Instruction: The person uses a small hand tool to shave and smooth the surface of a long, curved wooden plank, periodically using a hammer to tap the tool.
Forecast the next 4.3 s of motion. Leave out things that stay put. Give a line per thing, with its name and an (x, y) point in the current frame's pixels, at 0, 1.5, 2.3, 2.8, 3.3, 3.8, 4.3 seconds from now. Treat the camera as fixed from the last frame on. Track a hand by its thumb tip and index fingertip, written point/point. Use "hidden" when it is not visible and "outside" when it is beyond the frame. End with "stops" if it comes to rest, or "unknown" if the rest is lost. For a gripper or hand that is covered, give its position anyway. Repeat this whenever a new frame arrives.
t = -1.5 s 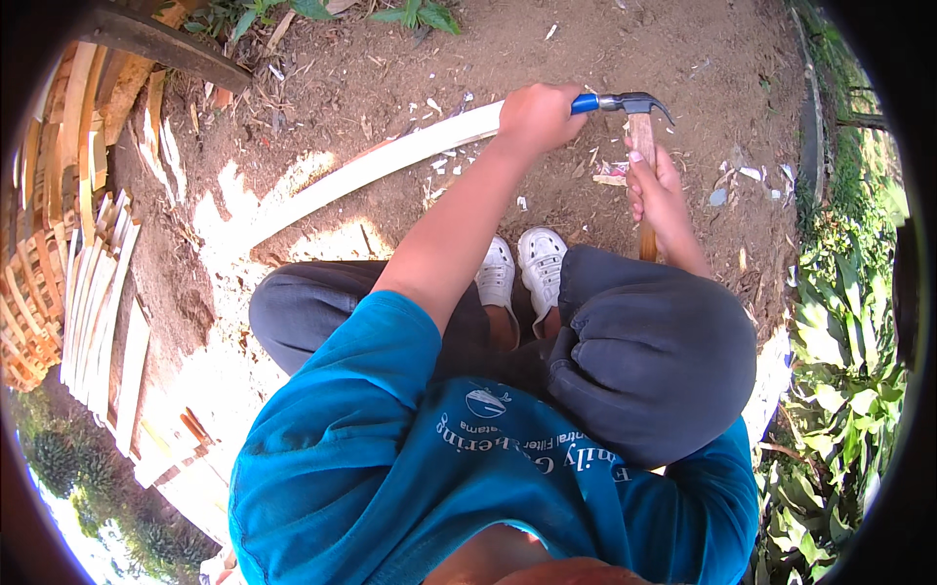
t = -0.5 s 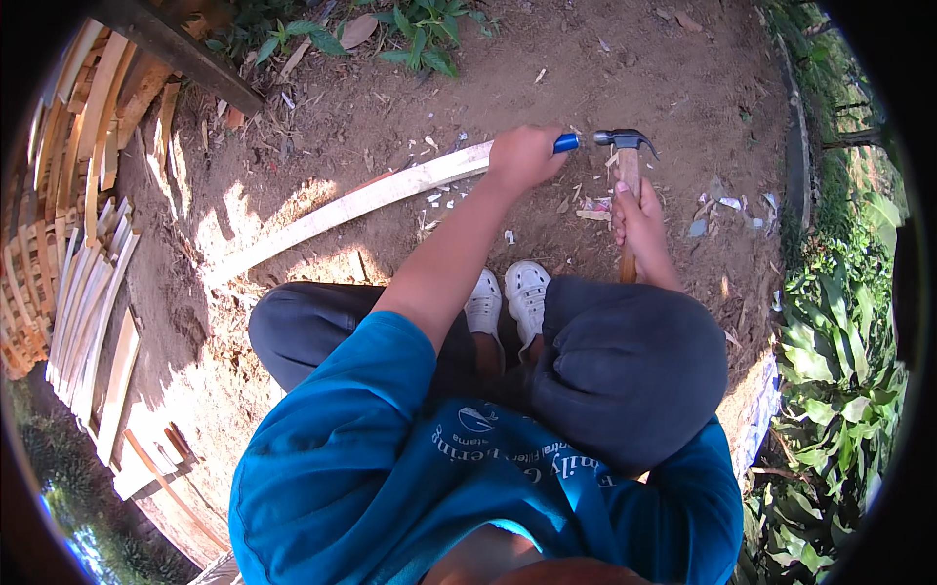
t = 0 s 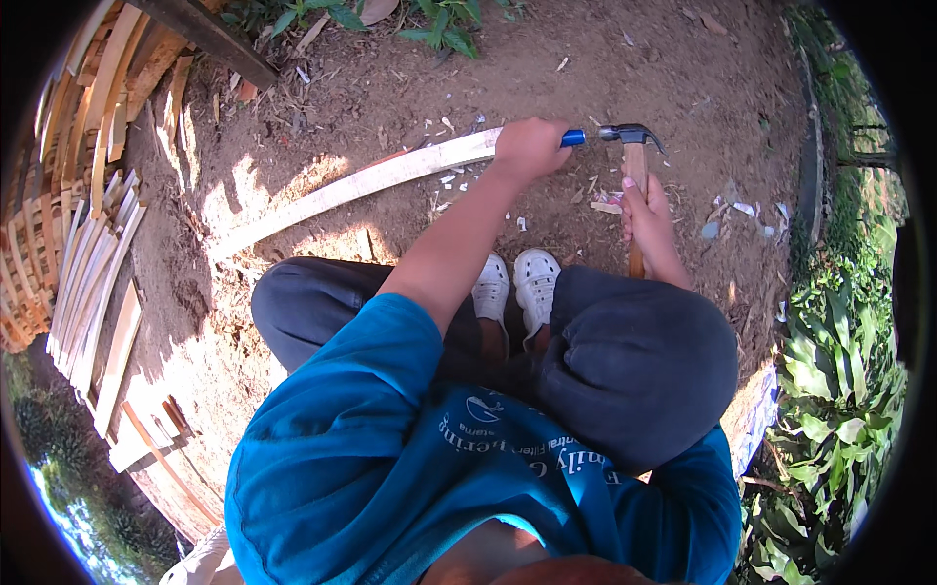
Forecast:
claw hammer with wooden handle: (635, 181) (612, 172) (623, 178) (613, 153) (660, 120) (647, 123) (688, 169)
blue-handled chisel: (530, 143) (451, 122) (484, 131) (492, 132) (563, 131) (553, 128) (553, 133)
left hand: (571, 150)/(563, 141) (416, 353)/(404, 344) (440, 355)/(429, 350) (420, 344)/(411, 342) (256, 168)/(247, 115) (598, 144)/(588, 117) (599, 135)/(587, 124)
right hand: (633, 176)/(627, 169) (482, 58)/(530, 6) (496, 75)/(542, 27) (511, 91)/(549, 47) (590, 88)/(617, 56) (602, 100)/(623, 87) (675, 157)/(669, 149)

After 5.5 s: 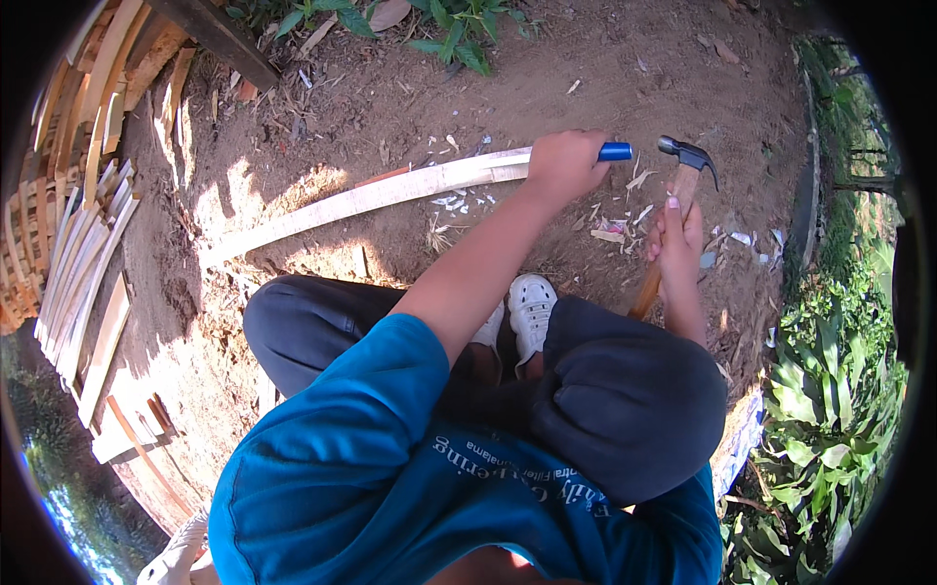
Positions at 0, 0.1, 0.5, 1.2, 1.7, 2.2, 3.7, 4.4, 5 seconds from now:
claw hammer with wooden handle: (676, 209) (668, 213) (659, 215) (676, 208) (670, 203) (693, 206) (658, 211) (655, 210) (661, 204)
left hand: (605, 162)/(595, 153) (603, 162)/(595, 152) (603, 163)/(593, 152) (601, 167)/(592, 155) (597, 162)/(586, 151) (599, 153)/(589, 143) (595, 156)/(585, 148) (592, 158)/(582, 151) (586, 157)/(578, 150)
right hand: (671, 198)/(662, 187) (661, 199)/(653, 189) (654, 202)/(647, 192) (661, 198)/(654, 189) (665, 192)/(656, 179) (689, 190)/(680, 178) (656, 194)/(648, 188) (650, 190)/(644, 187) (649, 187)/(642, 182)

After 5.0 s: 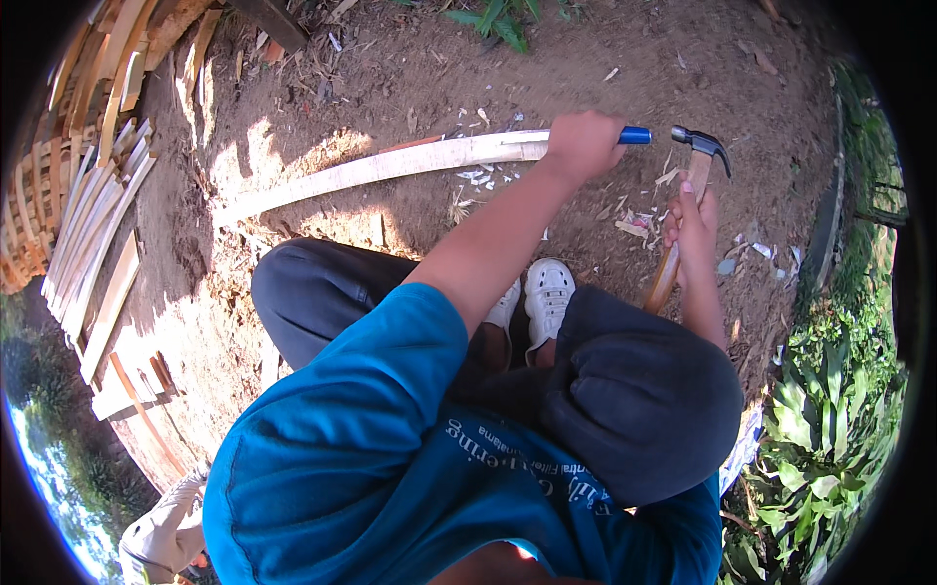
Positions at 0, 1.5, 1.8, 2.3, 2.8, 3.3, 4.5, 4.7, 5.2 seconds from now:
claw hammer with wooden handle: (688, 202) (675, 197) (705, 192) (686, 193) (678, 193) (669, 194) (669, 205) (692, 200) (677, 202)
right hand: (678, 183)/(670, 178) (672, 172)/(664, 165) (697, 172)/(690, 161) (677, 174)/(667, 167) (670, 170)/(661, 162) (667, 168)/(658, 161) (668, 183)/(659, 173) (685, 182)/(676, 171) (676, 182)/(668, 171)

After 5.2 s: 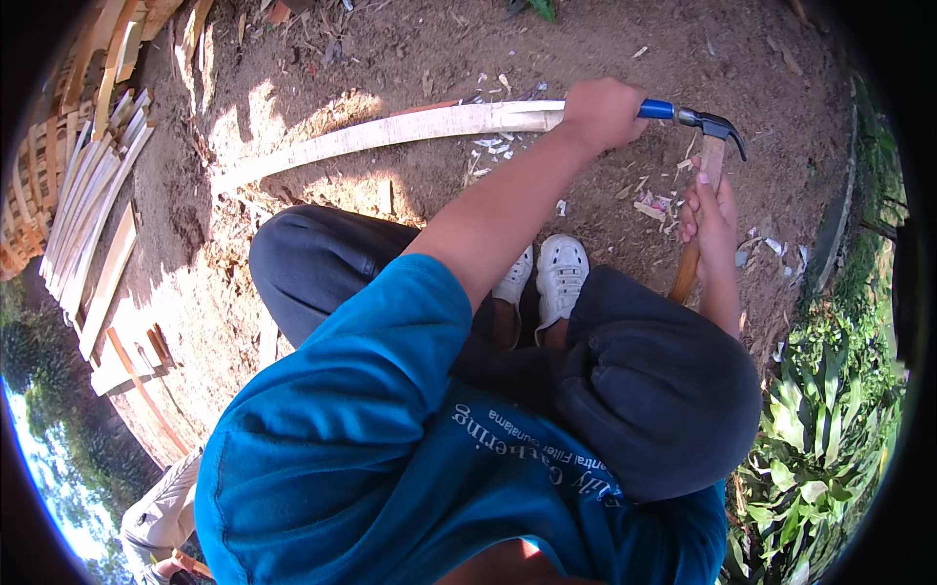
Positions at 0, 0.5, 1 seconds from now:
claw hammer with wooden handle: (706, 192) (726, 189) (708, 192)

